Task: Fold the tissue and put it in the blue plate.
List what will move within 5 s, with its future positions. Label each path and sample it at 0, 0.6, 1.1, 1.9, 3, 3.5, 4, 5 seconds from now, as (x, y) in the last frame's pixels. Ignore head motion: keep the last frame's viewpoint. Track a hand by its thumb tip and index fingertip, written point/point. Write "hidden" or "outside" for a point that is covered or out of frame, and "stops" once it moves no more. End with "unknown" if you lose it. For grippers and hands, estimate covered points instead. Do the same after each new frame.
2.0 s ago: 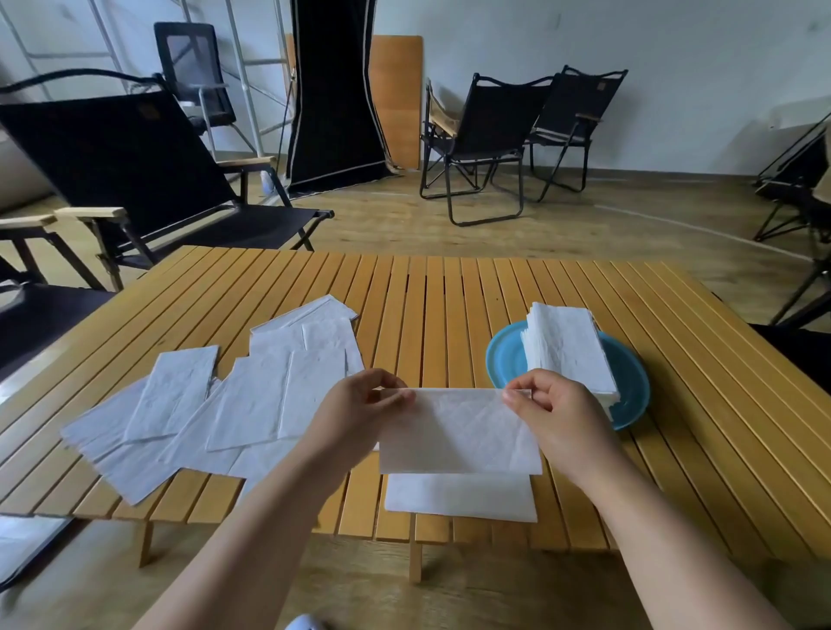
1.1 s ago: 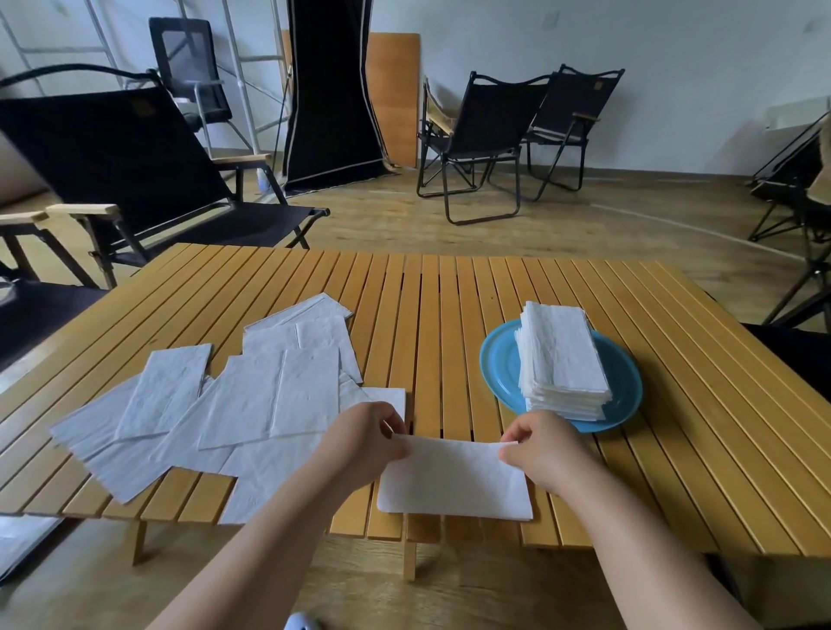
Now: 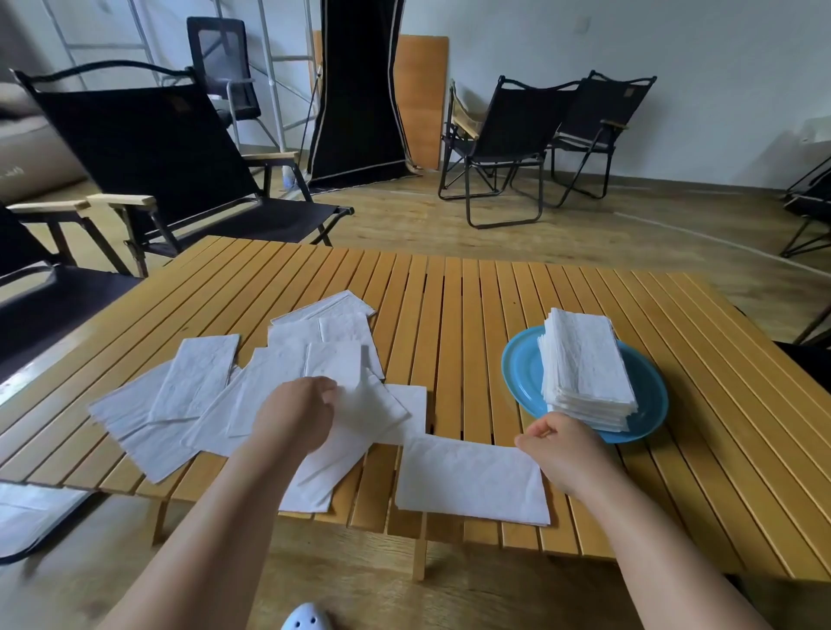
white tissue: (296, 377) (451, 397) (444, 424) (464, 411) (474, 478) (472, 487) stops
white tissue: (364, 405) (364, 405) (364, 405) (364, 405) (364, 405) (364, 405) (314, 392) (475, 414)
left hand: (322, 399)/(333, 377) (394, 345)/(416, 355) (415, 381)/(406, 346) (421, 387)/(427, 382) (420, 431)/(424, 430) (382, 429)/(379, 395) (362, 411)/(361, 405) (430, 389)/(412, 358)
right hand: (515, 435)/(524, 436) (505, 374)/(501, 356) (495, 395)/(502, 351) (504, 393)/(506, 393) (513, 455)/(523, 458) (511, 449)/(533, 447) (511, 440)/(531, 446) (521, 376)/(508, 376)

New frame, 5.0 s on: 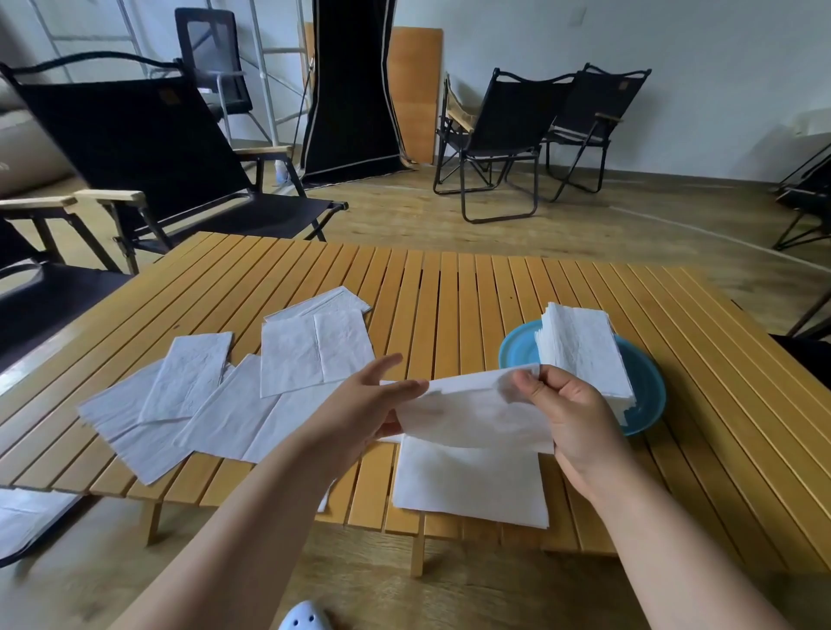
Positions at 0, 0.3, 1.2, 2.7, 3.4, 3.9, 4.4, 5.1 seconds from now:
white tissue: (473, 410) (464, 411) (468, 437) (471, 480) (471, 480) (471, 480) (471, 480) hidden
white tissue: (316, 351) (316, 351) (316, 351) (316, 351) (444, 369) (459, 397) (469, 407) (470, 477)
left hand: (427, 386)/(408, 355) (418, 369)/(428, 350) (418, 388)/(423, 397) (347, 392)/(351, 370) (392, 339)/(395, 326) (410, 381)/(418, 359) (415, 369)/(418, 378) (423, 434)/(418, 419)
right hand: (518, 372)/(505, 371) (519, 368)/(539, 347) (507, 400)/(511, 404) (513, 430)/(528, 442) (475, 396)/(498, 354) (505, 388)/(502, 361) (519, 378)/(519, 386) (511, 457)/(529, 442)

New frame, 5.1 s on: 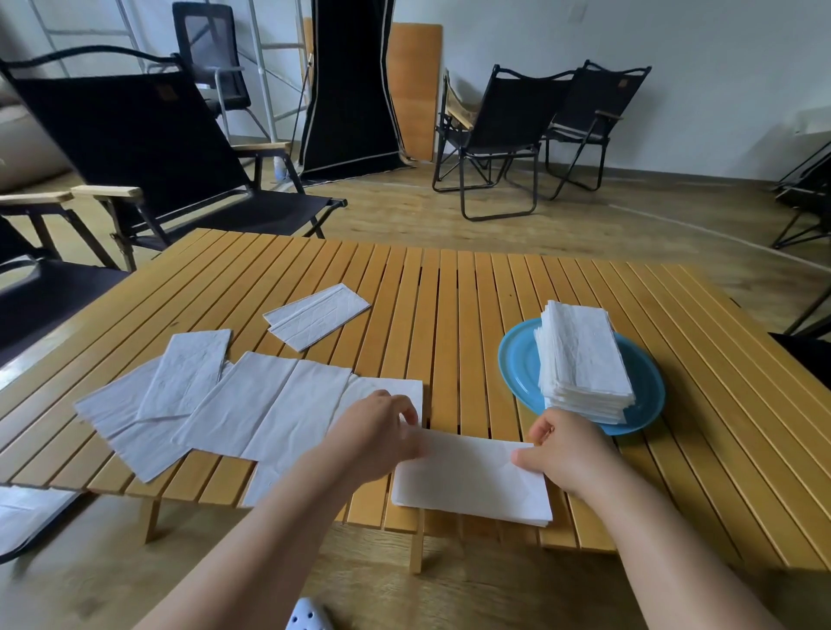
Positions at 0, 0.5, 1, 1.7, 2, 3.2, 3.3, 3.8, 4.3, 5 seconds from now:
small stack of folded tissues: (471, 479) (468, 467) (475, 402) (599, 321) (591, 337) (582, 351) stops
folded white tissue: (317, 317) (317, 317) (317, 317) (317, 317) (317, 317) (317, 317) (317, 317) (349, 327) (417, 352) (417, 352)
white tissue: (266, 408) (266, 408) (266, 408) (266, 408) (266, 408) (266, 408) (266, 408) (286, 421) (290, 415) (323, 413)
folded white tissue: (184, 374) (184, 374) (184, 374) (184, 374) (184, 374) (184, 374) (184, 374) (184, 374) (184, 374) (272, 353)
unfolded white tissue: (131, 425) (131, 425) (131, 425) (131, 425) (131, 425) (131, 425) (131, 425) (131, 425) (131, 425) (218, 404)
left hand: (423, 431)/(417, 417) (423, 428)/(419, 421) (440, 389)/(438, 387) (559, 316)/(553, 276) (559, 323)/(562, 306) (345, 337)/(328, 310) (333, 330)/(303, 298) (332, 364)/(314, 324) (293, 369)/(259, 328) (329, 403)/(293, 359)
right hand: (511, 454)/(529, 440) (507, 449)/(520, 431) (510, 401)/(511, 407) (632, 344)/(632, 327) (623, 361)/(625, 344) (492, 358)/(502, 327) (481, 365)/(489, 332) (454, 376)/(460, 345) (437, 402)/(449, 366) (440, 401)/(453, 366)

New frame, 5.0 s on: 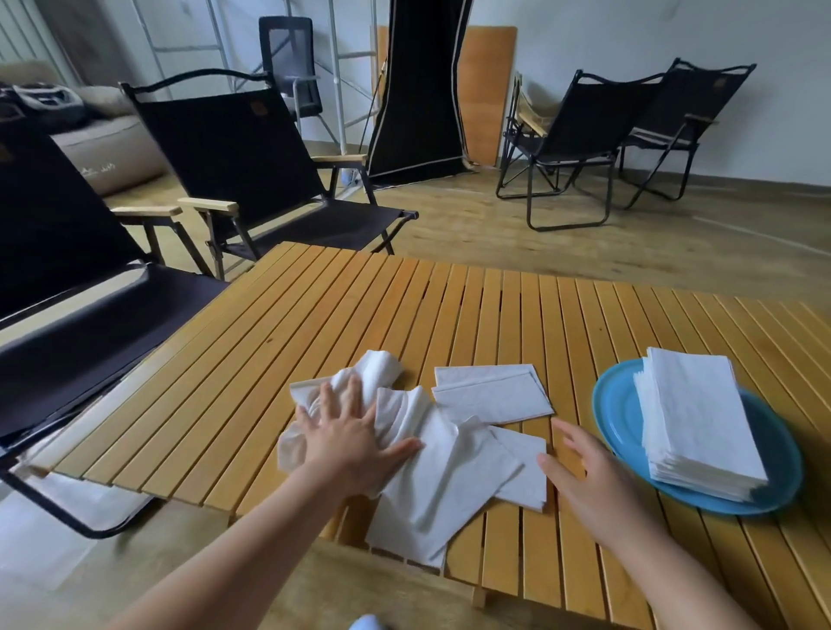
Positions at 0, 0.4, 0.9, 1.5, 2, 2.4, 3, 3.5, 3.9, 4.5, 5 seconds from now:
white tissue: (413, 448) (439, 443) (436, 452) (524, 504) (547, 447) (550, 483) (552, 464) (585, 460) (616, 461) (593, 457) (585, 466)
folded white tissue: (361, 379) (419, 379) (394, 406) stops
unfolded white tissue: (306, 422) (345, 410) (335, 431) stops
left hand: (419, 440)/(380, 386) (434, 392)/(445, 395) (420, 417)/(401, 413) (532, 448)/(528, 445) (517, 436)/(500, 428) (508, 442)/(493, 414) (513, 443)/(527, 386) (523, 436)/(516, 448) (546, 443)/(557, 500) (542, 424)/(548, 422) (515, 426)/(541, 432)
right hand: (539, 453)/(551, 413) (549, 444)/(559, 407) (547, 466)/(557, 418) (595, 432)/(551, 427) (594, 419)/(601, 392) (599, 461)/(599, 420) (605, 447)/(607, 446) (624, 438)/(604, 414) (647, 433)/(625, 405) (655, 424)/(661, 409) (657, 442)/(662, 430)

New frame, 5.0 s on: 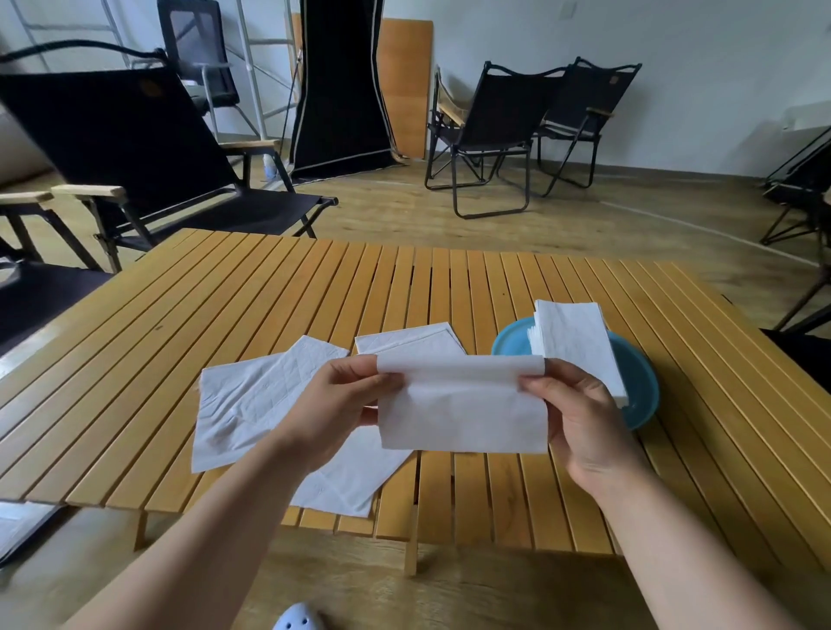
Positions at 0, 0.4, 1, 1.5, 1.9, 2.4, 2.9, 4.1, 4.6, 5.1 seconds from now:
white tissue: (462, 404) (459, 391) (452, 400) (442, 418) (458, 414) (486, 494) (485, 504) (485, 504) hidden hidden
folded white tissue: (364, 468) (364, 468) (364, 468) (364, 468) (364, 468) (364, 468) (364, 468) (460, 446) (484, 492) (468, 492)
left hand: (397, 375)/(419, 376) (367, 391)/(409, 388) (383, 373)/(409, 366) (401, 377)/(413, 372) (404, 378)/(414, 382) (423, 442)/(419, 445) (395, 409)/(380, 383) (413, 415)/(416, 416) (441, 450)/(425, 445) (360, 390)/(354, 367)
right hand: (525, 374)/(525, 360) (531, 392)/(517, 396) (523, 376)/(510, 370) (499, 387)/(497, 382) (501, 382)/(498, 383) (521, 453)/(528, 465) (517, 454)/(526, 462) (500, 407)/(506, 421) (524, 464)/(541, 472) (456, 401)/(470, 370)

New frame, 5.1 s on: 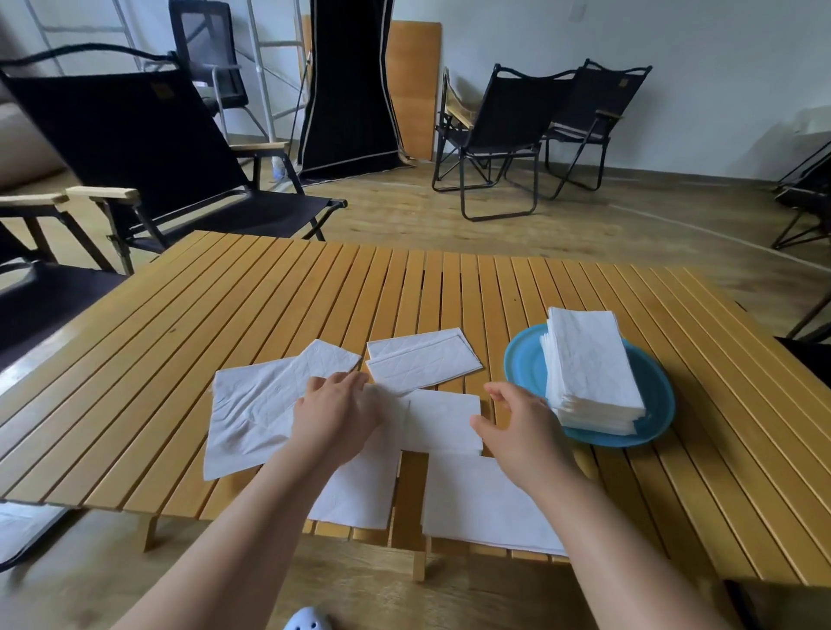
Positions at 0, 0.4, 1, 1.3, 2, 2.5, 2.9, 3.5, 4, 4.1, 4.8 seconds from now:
folded white tissue: (439, 422) (439, 422) (425, 410) (426, 394) (474, 406) (503, 497) (500, 502) stops
folded white tissue: (364, 477) (364, 477) (364, 477) (364, 477) (364, 477) (364, 477) (364, 477) (364, 477) (374, 452) (377, 445) (437, 403)
left hand: (375, 396)/(368, 374) (372, 408)/(377, 373) (373, 399)/(374, 366) (377, 371)/(370, 354) (413, 364)/(424, 366) (441, 449)/(437, 454) (445, 461)/(430, 458) (384, 414)/(350, 392) (380, 409)/(367, 383) (385, 404)/(377, 370) (402, 393)/(405, 415)
right hand: (472, 410)/(485, 379) (457, 421)/(474, 372) (464, 401)/(464, 382) (466, 386)/(469, 379) (521, 373)/(523, 372) (536, 466)/(537, 463) (538, 479)/(536, 466) (525, 453)/(530, 450) (498, 438)/(507, 430) (485, 430)/(494, 412) (486, 378)/(483, 378)

